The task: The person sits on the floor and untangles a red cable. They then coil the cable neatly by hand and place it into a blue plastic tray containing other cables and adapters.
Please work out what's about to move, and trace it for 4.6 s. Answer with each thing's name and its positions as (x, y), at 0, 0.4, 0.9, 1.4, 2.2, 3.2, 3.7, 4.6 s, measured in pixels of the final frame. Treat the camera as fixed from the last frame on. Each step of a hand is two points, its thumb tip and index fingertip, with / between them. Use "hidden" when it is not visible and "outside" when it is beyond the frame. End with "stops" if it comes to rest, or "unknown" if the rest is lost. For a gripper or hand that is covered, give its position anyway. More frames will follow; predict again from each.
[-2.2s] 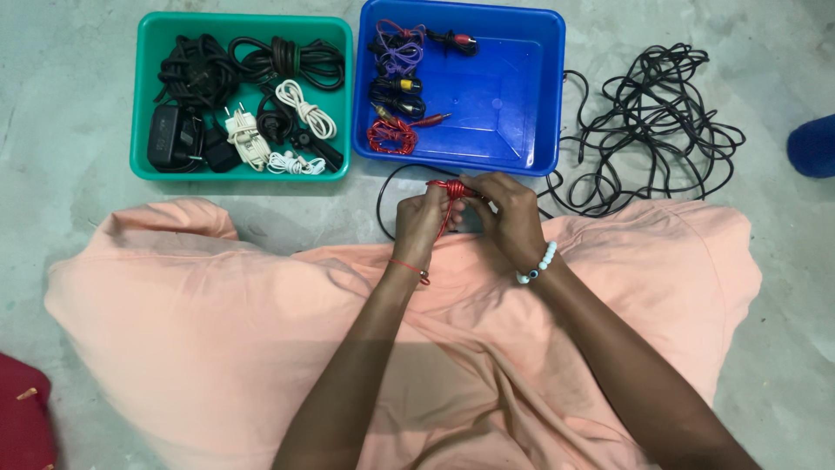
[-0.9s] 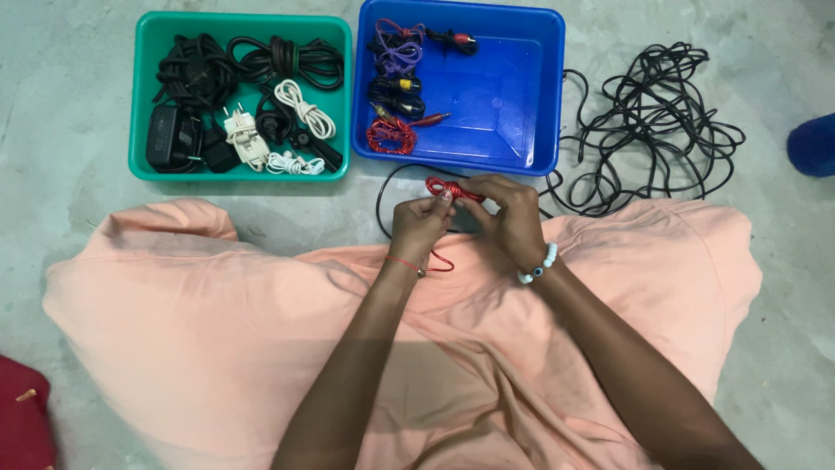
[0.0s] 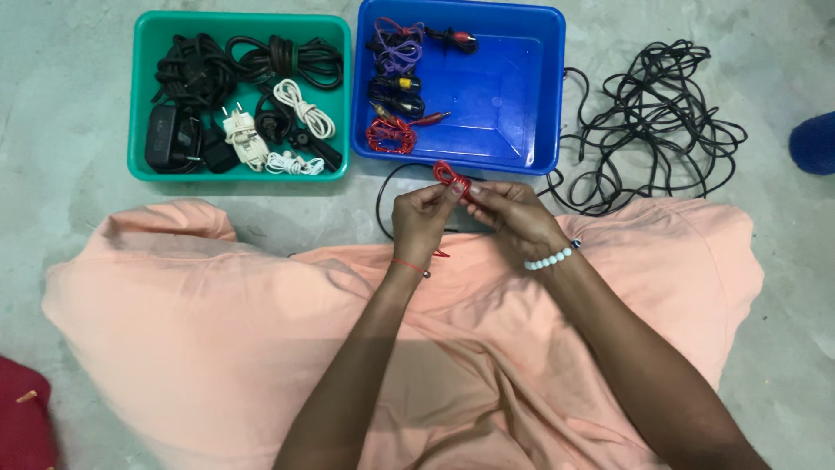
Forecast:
left hand: (458, 187)/(458, 189) (461, 186)/(458, 179) (450, 190)/(456, 193) (447, 176)/(458, 205) (451, 186)/(459, 199) (446, 185)/(455, 202) (451, 184)/(460, 208) (445, 181)/(455, 202)
right hand: (476, 190)/(467, 190) (483, 185)/(471, 186) (464, 191)/(463, 176) (460, 196)/(463, 180) stops

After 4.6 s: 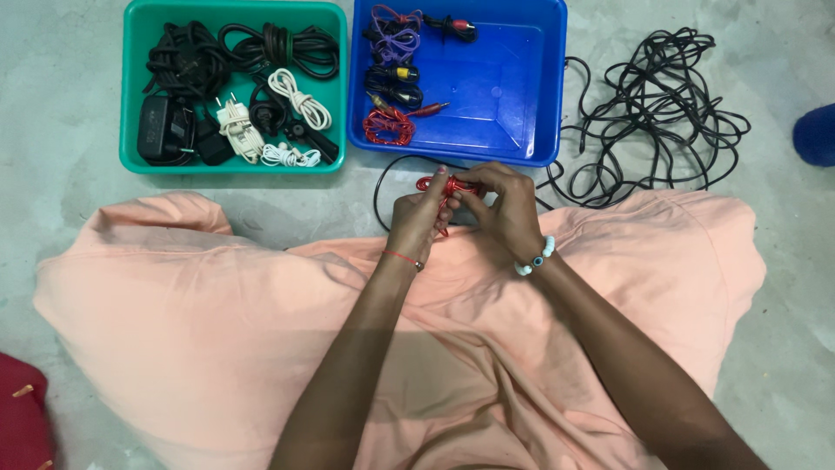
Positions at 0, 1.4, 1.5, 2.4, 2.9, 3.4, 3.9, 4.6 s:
red cable bundle: (450, 187) (442, 174) (444, 175) (467, 182) (468, 182) (459, 186) (461, 182) (460, 179)
left hand: (445, 175)/(455, 196) (443, 174)/(446, 178) (446, 176)/(447, 183) (471, 191)/(474, 179) (466, 191)/(471, 174) (468, 194)/(468, 181) (465, 189)/(454, 162) (463, 192)/(456, 161)
right hand: (460, 193)/(459, 174) (468, 178)/(467, 180) (469, 179)/(472, 180) (483, 160)/(478, 168) (478, 162)/(476, 173) (474, 166)/(476, 171) (477, 167)/(469, 176) (474, 177)/(472, 179)

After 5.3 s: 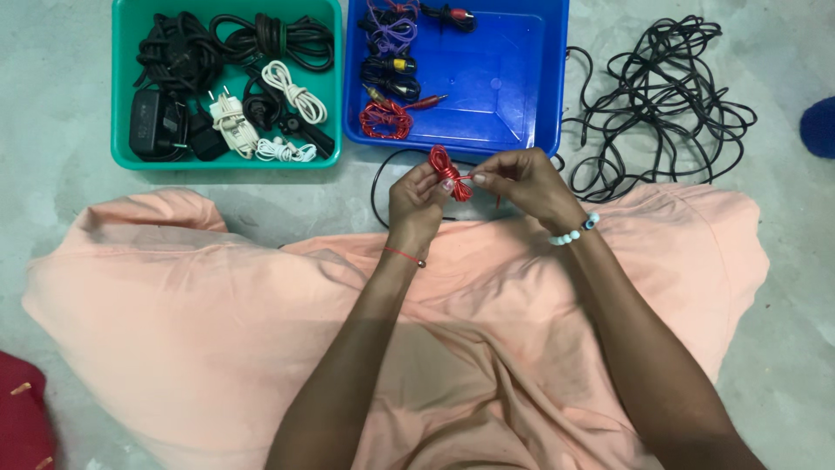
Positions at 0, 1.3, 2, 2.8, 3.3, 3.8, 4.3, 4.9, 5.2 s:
left hand: (451, 182)/(448, 162) (453, 187)/(456, 167) (443, 178)/(442, 165) (451, 176)/(454, 170) (445, 175)/(449, 172) (441, 180)/(443, 180) stops
right hand: (476, 178)/(473, 179) (468, 175)/(482, 154) (481, 177)/(476, 159) (488, 167)/(485, 158) (481, 175)/(478, 165) (473, 178)/(468, 172) (469, 183)/(464, 180) (475, 172)/(472, 167) (474, 177)/(473, 169)

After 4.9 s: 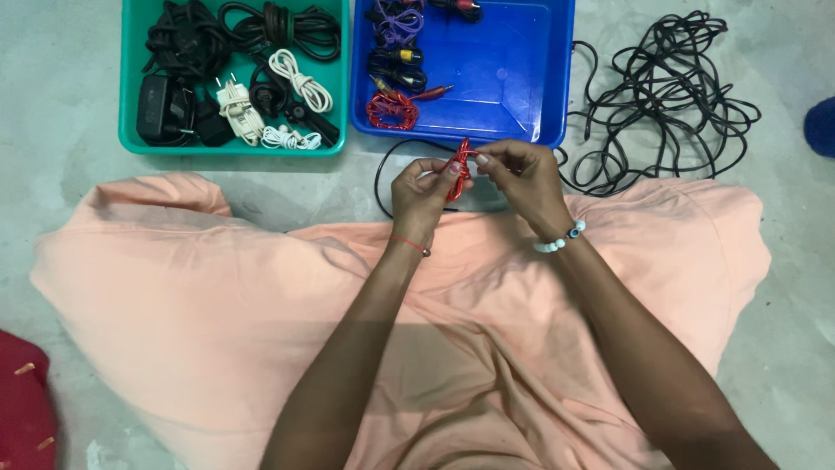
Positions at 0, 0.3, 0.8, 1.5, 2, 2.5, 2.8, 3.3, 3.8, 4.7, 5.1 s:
right hand: (479, 160)/(477, 155) (479, 164)/(477, 157) (473, 168)/(470, 162) (465, 179)/(460, 162) (462, 179)/(459, 148) (456, 187)/(450, 151) (459, 184)/(452, 156) (470, 171)/(466, 160) (460, 180)/(462, 162) (463, 182)/(445, 156) (463, 184)/(444, 155)

